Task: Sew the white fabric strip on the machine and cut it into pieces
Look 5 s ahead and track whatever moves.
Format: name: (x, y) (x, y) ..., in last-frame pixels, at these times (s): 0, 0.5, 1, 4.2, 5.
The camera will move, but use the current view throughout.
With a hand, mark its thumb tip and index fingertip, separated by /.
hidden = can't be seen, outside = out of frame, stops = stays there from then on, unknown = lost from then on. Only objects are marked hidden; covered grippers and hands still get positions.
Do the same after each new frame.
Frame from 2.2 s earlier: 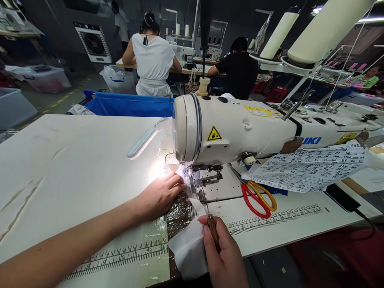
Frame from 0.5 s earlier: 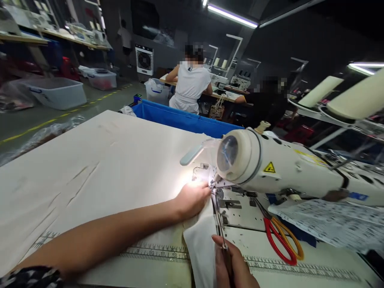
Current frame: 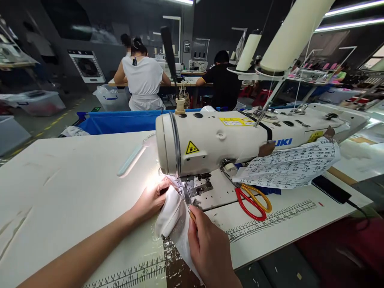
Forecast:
wooden-handled awl: (191, 214) (190, 212) (189, 209) (202, 251) (195, 240)
white fabric piece: (174, 220) (173, 220) (174, 220) (185, 253) (186, 255)
left hand: (175, 188)/(178, 194) (177, 188)/(179, 194) (178, 189)/(179, 194) (174, 213)/(186, 198) (176, 220)/(184, 201)
right hand: (194, 219)/(188, 207) (196, 217)/(188, 206) (196, 217)/(188, 205) (211, 264)/(198, 244) (204, 250)/(192, 234)

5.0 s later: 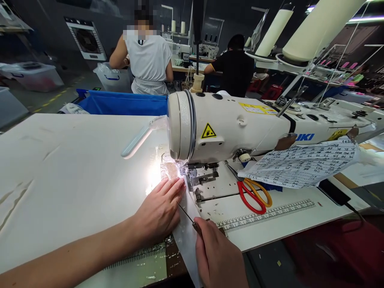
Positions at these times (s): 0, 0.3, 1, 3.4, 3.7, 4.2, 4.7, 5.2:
wooden-handled awl: (195, 226) (192, 221) (190, 215) (209, 240) (185, 229) (204, 230) (222, 231) (241, 232)
white fabric piece: (186, 238) (185, 234) (178, 217) hidden hidden hidden hidden hidden
left hand: (178, 206)/(186, 189) (179, 208)/(184, 195) (175, 188)/(181, 183) (179, 197)/(181, 191) (177, 195)/(178, 196) (175, 194)/(181, 190) (171, 189)/(182, 180) (177, 195)/(182, 193)
right hand: (204, 236)/(193, 220) (201, 231)/(190, 216) (191, 217)/(184, 211) (204, 233)/(201, 222) (186, 219)/(181, 207) (183, 211)/(181, 199) (186, 210)/(181, 195) (238, 234)/(235, 228)

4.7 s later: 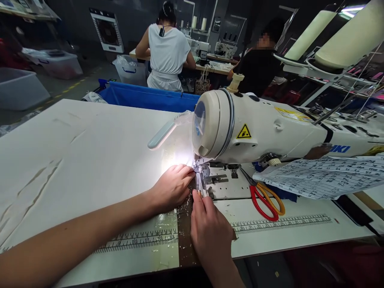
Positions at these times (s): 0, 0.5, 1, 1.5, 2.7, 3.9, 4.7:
wooden-handled awl: (239, 230) (257, 233) (234, 192) (217, 199) stops
long white fabric strip: (212, 237) (212, 237) (213, 231) (220, 240) (208, 234) (196, 232) (204, 248)
red and yellow scissors: (262, 197) (262, 197) (262, 197) (258, 195) (223, 192) (258, 270) (249, 270)
left hand: (186, 185)/(196, 177) (194, 191)/(197, 190) (223, 243)/(221, 241) (236, 234)/(221, 249) (217, 232)/(205, 239) (202, 247)/(199, 255) (215, 273)/(205, 283)
right hand: (201, 207)/(195, 192) (252, 237)/(248, 231) (237, 196)/(233, 184) (262, 202)/(264, 196) (229, 189)/(230, 186) outside outside

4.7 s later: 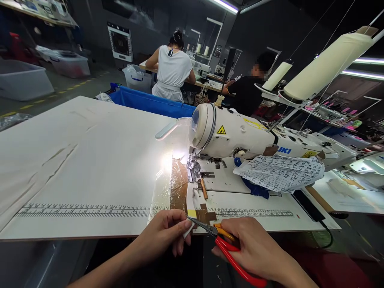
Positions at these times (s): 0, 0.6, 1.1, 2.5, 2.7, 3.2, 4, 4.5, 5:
wooden-handled awl: (203, 186) (203, 186) (203, 186) (203, 186) (204, 184) (211, 193) (172, 163) (176, 165) (183, 161)
long white fabric strip: (190, 218) (186, 218) (193, 240) hidden (199, 252) (184, 206) (173, 205) (175, 202) (178, 199)
red and yellow scissors: (223, 239) (217, 239) (231, 184) stops
left hand: (196, 220)/(188, 237) (195, 219)/(188, 235) (199, 240)/(195, 248) unknown
right hand: (211, 249)/(233, 246) (204, 242)/(224, 245) (217, 187)/(218, 194) (231, 243)/(231, 260) (211, 193)/(210, 190) (213, 199)/(209, 196) (161, 167)/(166, 172) (164, 166)/(165, 169) (173, 162)/(174, 158)

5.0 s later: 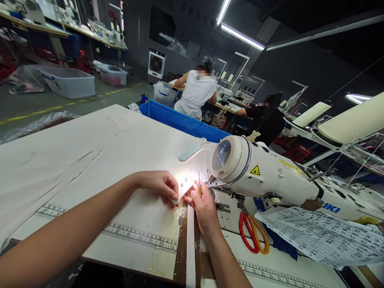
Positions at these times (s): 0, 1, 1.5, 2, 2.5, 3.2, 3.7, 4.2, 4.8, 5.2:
wooden-handled awl: (200, 187) (199, 188) (198, 188) (199, 188) (197, 189) (205, 184) (202, 187) (204, 208) (211, 264) (214, 245)
long white fabric strip: (191, 236) (191, 238) (192, 239) (193, 237) (194, 240) (191, 237) (193, 238) (193, 258) (203, 266) (204, 252)
left hand: (180, 198)/(177, 200) (179, 204)/(177, 204) (170, 217)/(164, 217) (171, 242)/(162, 237) (187, 202)/(179, 205) (197, 184)/(191, 192) (198, 186)/(191, 193) (201, 209)/(192, 209) (213, 267)/(201, 262) (205, 220)/(204, 223)
right hand: (191, 188)/(191, 181) (190, 189)/(189, 182) (189, 191)/(187, 180) (190, 191)/(188, 180) (191, 192)/(187, 187) (196, 188)/(196, 195) (196, 188)/(194, 193) (191, 207)/(201, 204) (209, 265)/(207, 263) (212, 243)/(217, 257)

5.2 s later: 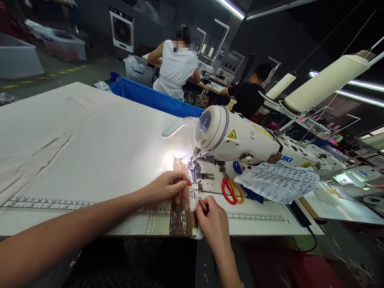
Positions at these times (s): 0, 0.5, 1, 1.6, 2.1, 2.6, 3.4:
wooden-handled awl: (202, 204) (201, 190) (200, 184) (211, 208) (205, 202) (203, 197) (200, 195)
left hand: (193, 184)/(192, 188) (183, 192)/(185, 197) (187, 193)/(188, 191) (188, 194)/(190, 188) (188, 195)/(189, 189) (187, 195)/(188, 191) (188, 197)/(182, 201)
right hand: (200, 203)/(205, 212) (198, 189)/(203, 198) (196, 183)/(198, 190) (210, 207)/(207, 206) (203, 198)/(199, 196) (201, 193)/(198, 191) (199, 192)/(196, 189)

